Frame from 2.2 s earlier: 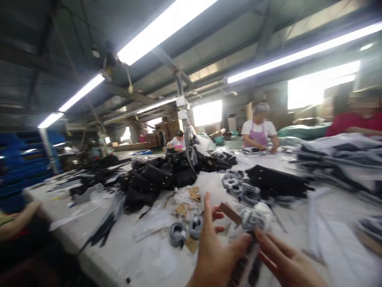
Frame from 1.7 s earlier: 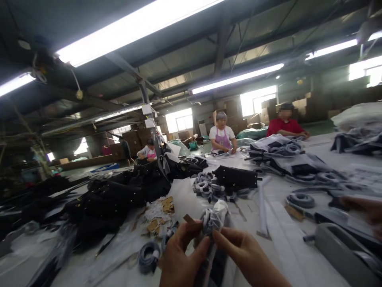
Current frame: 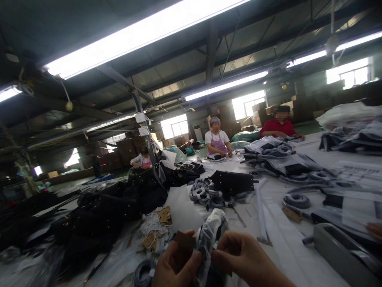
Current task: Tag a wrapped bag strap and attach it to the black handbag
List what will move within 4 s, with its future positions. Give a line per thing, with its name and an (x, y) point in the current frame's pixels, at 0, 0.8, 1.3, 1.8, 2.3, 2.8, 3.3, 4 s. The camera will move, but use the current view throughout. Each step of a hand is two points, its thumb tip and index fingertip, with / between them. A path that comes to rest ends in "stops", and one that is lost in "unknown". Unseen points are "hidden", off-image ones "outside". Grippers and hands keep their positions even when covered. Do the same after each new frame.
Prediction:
black handbag with plastic-wrapped strap: (210, 247) (210, 241) (214, 234) (210, 240) (206, 239) (206, 240) (209, 245) (207, 246)
brown cardboard strip: (187, 242) (196, 246) (197, 237) (198, 229) (218, 236) (214, 239) (192, 235) (213, 261)
right hand: (209, 255)/(218, 260) (216, 245)/(219, 260) (220, 238)/(226, 245) (211, 231)/(216, 242) (227, 207)/(230, 218) (222, 226)/(217, 238) (204, 244)/(201, 248) (214, 251)/(198, 241)

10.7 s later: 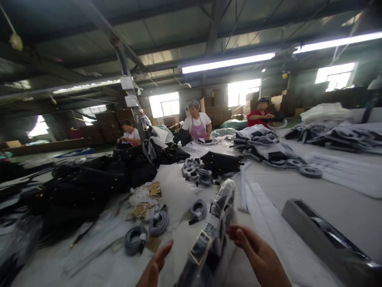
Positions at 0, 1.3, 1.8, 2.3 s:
black handbag with plastic-wrapped strap: (210, 238) (221, 195) stops
small tag with string: hidden (153, 193) (148, 188) (152, 203)

